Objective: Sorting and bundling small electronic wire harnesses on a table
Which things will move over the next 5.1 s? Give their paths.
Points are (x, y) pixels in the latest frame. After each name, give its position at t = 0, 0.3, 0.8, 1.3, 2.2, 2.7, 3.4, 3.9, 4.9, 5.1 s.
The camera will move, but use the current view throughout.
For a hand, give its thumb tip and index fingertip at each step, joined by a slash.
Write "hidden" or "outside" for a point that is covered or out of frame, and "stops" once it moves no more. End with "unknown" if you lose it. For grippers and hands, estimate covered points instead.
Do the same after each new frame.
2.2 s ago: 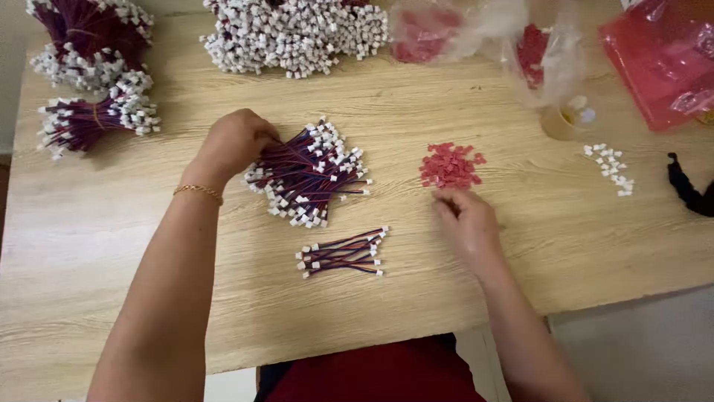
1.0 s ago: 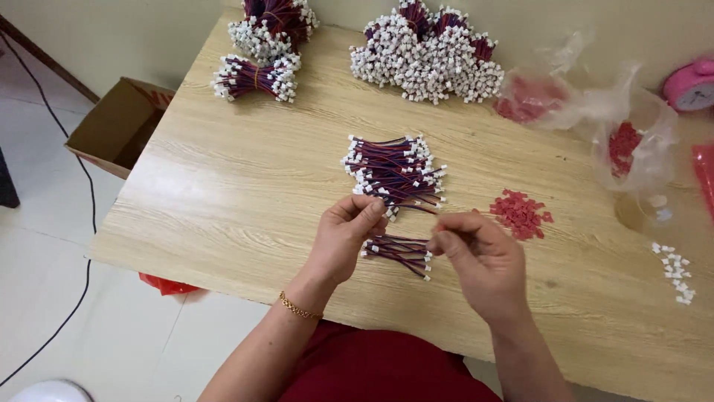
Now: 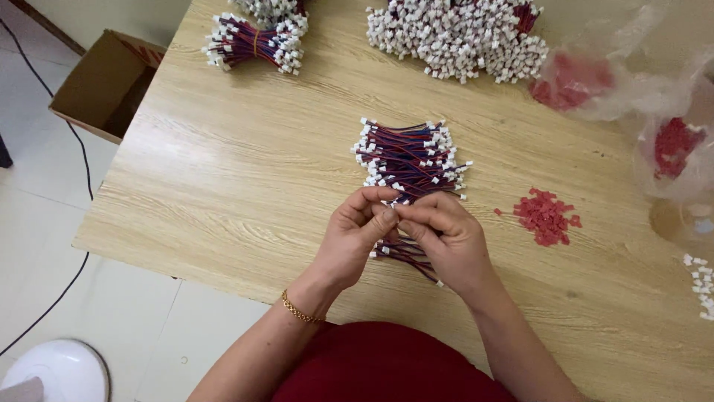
red and blue wire harness with white connectors: (406, 211) (416, 232) (412, 258) (430, 243) hidden hidden hidden hidden hidden hidden
red and blue wire harness with white connectors: hidden hidden hidden hidden (396, 155) (413, 189) (410, 199) (414, 194) (426, 240) hidden
small red plastic tab: hidden hidden hidden hidden (484, 205) (409, 192) (403, 199) (409, 192) hidden hidden
left hand: (396, 211)/(395, 195) (402, 223)/(403, 200) (402, 260)/(407, 243) (374, 209)/(375, 201) (357, 162)/(359, 152) (393, 199)/(387, 182) (390, 195)/(387, 185) (396, 187)/(392, 174) (369, 161)/(379, 154) (374, 162)/(379, 154)
right hand: (401, 221)/(398, 208) (406, 235)/(401, 224) (408, 260)/(409, 253) (500, 213)/(507, 215) (481, 218)/(486, 205) (410, 194)/(406, 184) (399, 203)/(399, 187) (409, 197)/(407, 185) (456, 228)/(452, 219) (525, 225)/(526, 216)

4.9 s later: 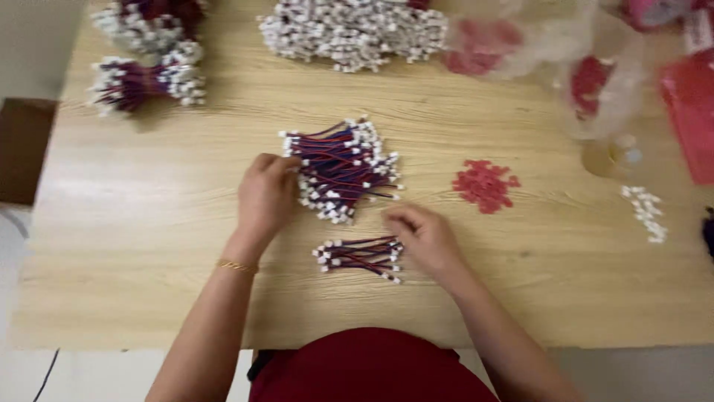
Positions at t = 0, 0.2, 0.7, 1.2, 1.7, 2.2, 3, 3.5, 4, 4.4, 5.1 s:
red and blue wire harness with white connectors: hidden (332, 167) (337, 179) (364, 197) (353, 211) (355, 217) (360, 236) (363, 239) (353, 233) stops
red and blue wire harness with white connectors: hidden hidden hidden hidden hidden hidden hidden hidden hidden (336, 177) (341, 208)
left hand: (291, 174)/(298, 164) (294, 175)/(296, 166) (298, 201)/(294, 190) (323, 214)/(325, 204) (321, 217)/(319, 202) (327, 222)/(326, 204) (338, 239)/(332, 212) (302, 214)/(307, 202) (308, 191)/(314, 180) (302, 187)/(304, 173) (320, 214)/(318, 200)
right hand: (389, 222)/(383, 213) (459, 199)/(458, 189) (452, 184)/(460, 183) (369, 225)/(363, 215) (339, 227)/(335, 212) (332, 224)/(328, 218) (340, 244)/(337, 238) (334, 242)/(328, 237) (450, 195)/(455, 184) (437, 193)/(437, 190) (328, 221)/(325, 213)

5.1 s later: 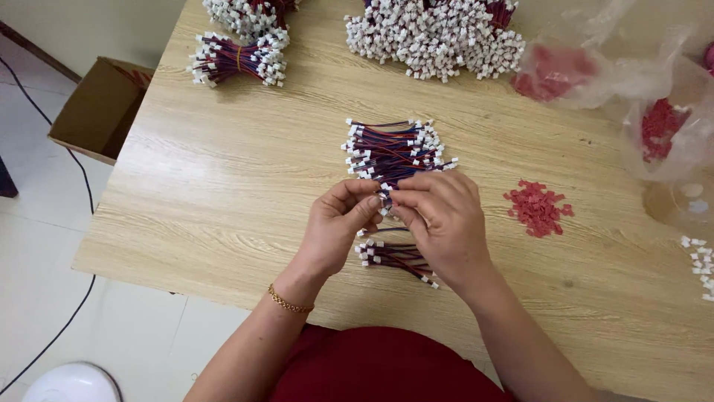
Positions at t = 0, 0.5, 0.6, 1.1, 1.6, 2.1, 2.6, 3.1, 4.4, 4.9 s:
red and blue wire harness with white connectors: (402, 195) (402, 208) (401, 210) (408, 227) (412, 244) hidden hidden hidden hidden hidden
red and blue wire harness with white connectors: hidden hidden hidden hidden hidden hidden hidden (393, 183) (401, 219) (401, 221)
left hand: (377, 200)/(377, 187) (382, 206)/(382, 192) (384, 208)/(383, 193) (394, 224)/(393, 198) (382, 240)/(382, 233) (371, 192)/(372, 179) (361, 197)/(361, 182) (358, 194)/(359, 182) (381, 216)/(379, 201) (380, 218)/(377, 200)
right hand: (392, 203)/(391, 194) (393, 214)/(387, 204) (394, 214)/(384, 208) (398, 229)/(394, 220) (458, 218)/(456, 203) (506, 194)/(513, 197) (485, 198)/(488, 185) (472, 209)/(473, 207) (386, 222)/(387, 210) (388, 224)/(385, 209)

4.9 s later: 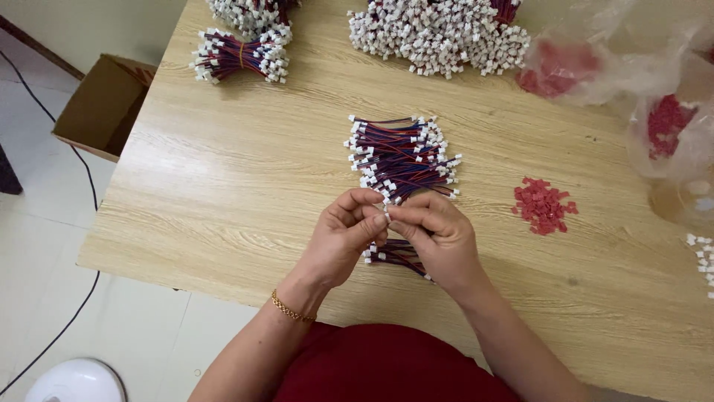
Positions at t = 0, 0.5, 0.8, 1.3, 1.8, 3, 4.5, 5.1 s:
red and blue wire harness with white connectors: (404, 219) (405, 222) (409, 221) (409, 222) (411, 250) hidden hidden hidden
red and blue wire harness with white connectors: hidden hidden hidden hidden hidden hidden (399, 148) (411, 195)
small red plastic tab: hidden hidden hidden hidden hidden hidden (477, 207) (455, 205)
left hand: (383, 216)/(380, 198) (388, 223)/(384, 200) (389, 217)/(385, 195) (390, 219)/(387, 196) (389, 247)/(392, 225) (367, 176)/(365, 168) (375, 151)/(377, 147) (410, 206)/(406, 191)
right hand: (391, 221)/(389, 207) (394, 225)/(388, 213) (397, 220)/(395, 208) (395, 223)/(391, 212) (389, 248)/(390, 242) (514, 204)/(517, 204) (473, 216)/(477, 204) (414, 201)/(411, 194)

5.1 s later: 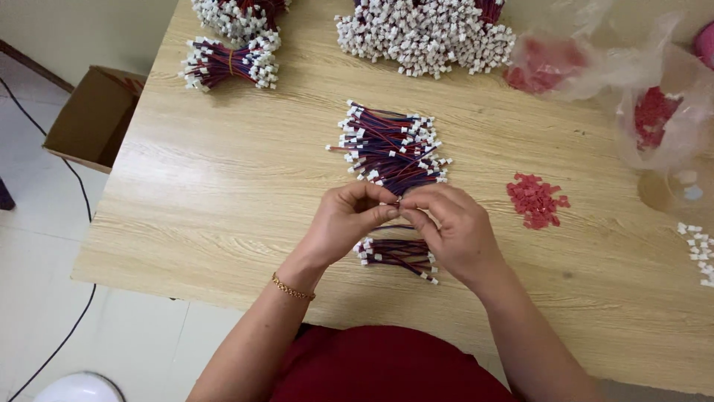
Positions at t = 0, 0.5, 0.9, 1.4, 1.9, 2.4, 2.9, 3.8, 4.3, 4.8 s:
red and blue wire harness with white connectors: (402, 203) (410, 203) (420, 205) (410, 215) (408, 217) (414, 224) (425, 240) (408, 238) hidden hidden
red and blue wire harness with white connectors: hidden hidden hidden hidden hidden hidden hidden hidden (367, 161) (401, 187)
small red plastic tab: (445, 211) (423, 211) (402, 211) (397, 216) (400, 219) (403, 222) hidden hidden hidden hidden
left hand: (401, 214)/(397, 199) (383, 212)/(389, 201) (388, 210)/(383, 194) (388, 216)/(384, 202) (391, 220)/(385, 205) (395, 224)/(389, 209) (408, 240)/(399, 218) (381, 237)/(384, 216) (335, 157)/(336, 152) (360, 206)/(365, 195)
right hand: (404, 210)/(401, 203) (429, 204)/(425, 201) (404, 214)/(403, 202) (395, 218)/(393, 207) (398, 218)/(391, 207) (402, 227)/(403, 217) (418, 243)/(416, 240) (384, 242)/(384, 233) (520, 231)/(524, 223) (528, 226)/(532, 230)

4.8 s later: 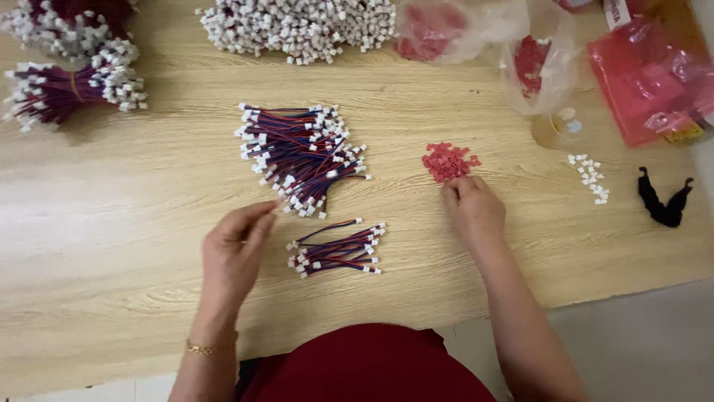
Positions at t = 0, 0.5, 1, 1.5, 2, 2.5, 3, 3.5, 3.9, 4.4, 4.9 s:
red and blue wire harness with white connectors: (310, 185) (325, 195) (323, 201) (321, 227) (317, 235) (332, 253) (343, 245) hidden hidden hidden hidden
left hand: (271, 216)/(273, 203) (299, 224)/(290, 210) (290, 226)/(285, 205) (298, 234)/(292, 210) (297, 235)/(289, 211) (307, 261)/(304, 235) (307, 253)/(312, 246) (282, 222)/(286, 211) (260, 187)/(256, 177) (248, 175)/(240, 166) (248, 185)/(251, 176)
right hand: (445, 190)/(450, 191) (363, 218)/(358, 203) (294, 227)/(288, 220) (298, 235)/(291, 220) (298, 237)/(288, 226) (310, 262)/(310, 256) (385, 214)/(381, 210) (449, 182)/(454, 182) (452, 177)/(453, 173) (410, 179)/(407, 173) (357, 201)/(359, 184)

